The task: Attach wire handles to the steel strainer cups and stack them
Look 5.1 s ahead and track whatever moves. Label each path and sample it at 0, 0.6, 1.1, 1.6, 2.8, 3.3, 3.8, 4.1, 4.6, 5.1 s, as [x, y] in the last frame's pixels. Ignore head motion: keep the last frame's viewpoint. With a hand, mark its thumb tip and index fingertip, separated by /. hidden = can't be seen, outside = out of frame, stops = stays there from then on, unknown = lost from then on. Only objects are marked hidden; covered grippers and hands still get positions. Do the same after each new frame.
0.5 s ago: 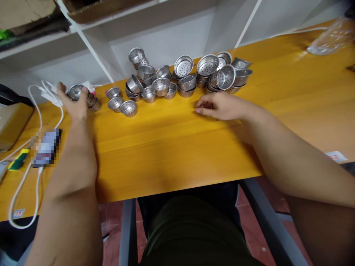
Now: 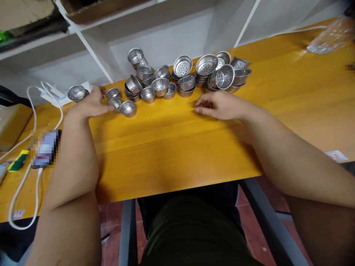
steel strainer cup: [115, 103] [110, 88] [177, 108] [181, 107] [162, 89] [67, 82] [69, 87] [72, 87] stops
thin wire handle: hidden hidden hidden [188, 99] [202, 107] [195, 110] hidden hidden hidden hidden
right hand: [191, 113]/[194, 111] [192, 110]/[193, 110] [174, 122]/[173, 121] [178, 104]/[183, 103] [192, 98]/[192, 98] [192, 110]/[193, 109] stops

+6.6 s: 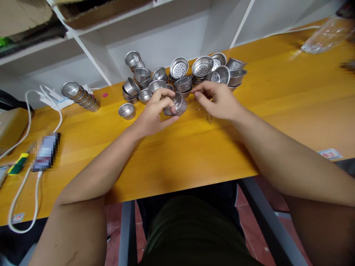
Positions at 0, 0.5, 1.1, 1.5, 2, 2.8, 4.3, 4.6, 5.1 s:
steel strainer cup: [176, 105] [177, 116] [180, 113] [180, 114] [180, 114] [170, 112] [158, 109] stops
steel strainer cup: [127, 111] [127, 111] [127, 111] [127, 111] [127, 111] [127, 111] [158, 102] [165, 100] [182, 119]
thin wire handle: hidden hidden hidden hidden [186, 107] [197, 109] hidden hidden hidden
left hand: [181, 120]/[172, 113] [183, 130]/[177, 108] [186, 129]/[179, 102] [185, 128]/[182, 103] [186, 127]/[181, 105] [172, 122]/[168, 100] [161, 119]/[149, 96] [171, 117]/[160, 92] [186, 128]/[183, 101]
right hand: [189, 97]/[187, 96] [178, 114]/[180, 112] [175, 109]/[180, 109] [177, 107]/[176, 104] [177, 108]/[180, 109] [198, 109]/[197, 109] [180, 118]/[176, 115] [177, 114]/[175, 109] [178, 114]/[176, 107]

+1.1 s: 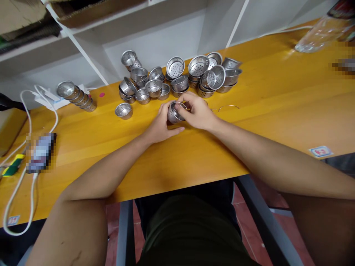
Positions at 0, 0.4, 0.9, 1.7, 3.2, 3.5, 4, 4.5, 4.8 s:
steel strainer cup: [176, 112] [177, 113] [177, 114] [168, 112] [154, 109] stops
steel strainer cup: [124, 111] [124, 111] [124, 111] [124, 111] [154, 102] [162, 100] [178, 118] [176, 113] [176, 115]
thin wire handle: hidden hidden [183, 107] [194, 108] hidden hidden hidden hidden hidden
left hand: [183, 129]/[176, 102] [182, 128]/[179, 103] [183, 126]/[179, 104] [169, 121]/[165, 100] [157, 118]/[146, 96] [168, 116]/[157, 91] [183, 128]/[179, 101] [183, 125]/[177, 104] [184, 125]/[178, 107]
right hand: [172, 108]/[177, 109] [173, 106]/[172, 104] [174, 108]/[177, 109] [195, 109]/[194, 108] [177, 118]/[173, 115] [174, 114]/[172, 109] [175, 113]/[173, 107] [174, 109]/[174, 107] [175, 111]/[180, 109]

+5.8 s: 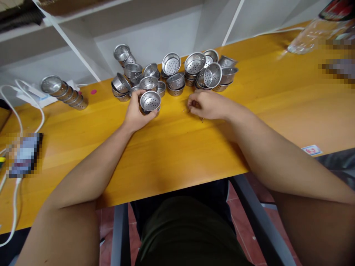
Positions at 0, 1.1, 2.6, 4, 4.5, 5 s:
steel strainer cup: hidden [162, 112] hidden [98, 101] stops
steel strainer cup: [150, 102] [162, 107] hidden [93, 96] stops
steel strainer cup: [121, 83] [121, 83] [121, 83] [161, 94] [167, 109] [166, 109]
left hand: [159, 113]/[145, 93] [165, 122]/[164, 97] unknown
right hand: [190, 110]/[189, 109] [165, 117]/[163, 104] [167, 120]/[165, 112] [171, 105]/[170, 97] [171, 111]/[169, 96] [167, 105]/[170, 103]

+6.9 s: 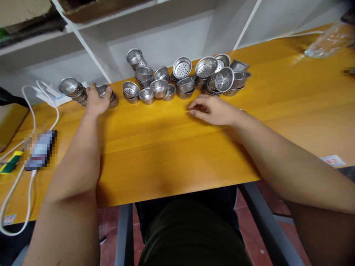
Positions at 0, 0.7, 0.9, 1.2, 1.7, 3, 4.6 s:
steel strainer cup: [131, 89] [131, 89] [131, 89] [130, 90] [170, 96] [177, 113] [101, 87]
thin wire handle: hidden hidden hidden hidden hidden [185, 108] [193, 114]
left hand: [117, 91]/[98, 84] [113, 91]/[98, 82] [122, 91]/[110, 74] [135, 99]/[128, 94] [167, 113]/[162, 103] [181, 126]/[178, 104] [109, 93]/[93, 81]
right hand: [187, 115]/[189, 113] [187, 114]/[187, 113] [187, 114]/[188, 113] [187, 114]/[188, 113] [181, 109]/[182, 104] [177, 105]/[178, 103] [190, 111]/[192, 111]

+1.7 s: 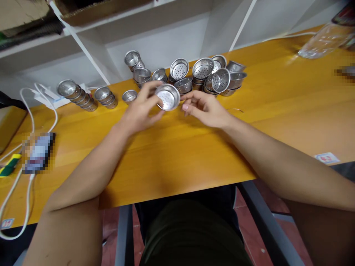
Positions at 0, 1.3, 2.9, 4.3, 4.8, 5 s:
steel strainer cup: [168, 98] [175, 113] [100, 89] stops
thin wire handle: hidden [183, 109] [191, 115] stops
left hand: [166, 114]/[161, 104] [180, 127]/[177, 105] [108, 95]/[91, 83] [132, 100]/[131, 93] [136, 105]/[130, 104] [132, 98]/[127, 96]
right hand: [179, 110]/[180, 105] [175, 106]/[176, 103] [188, 111]/[191, 111] stops

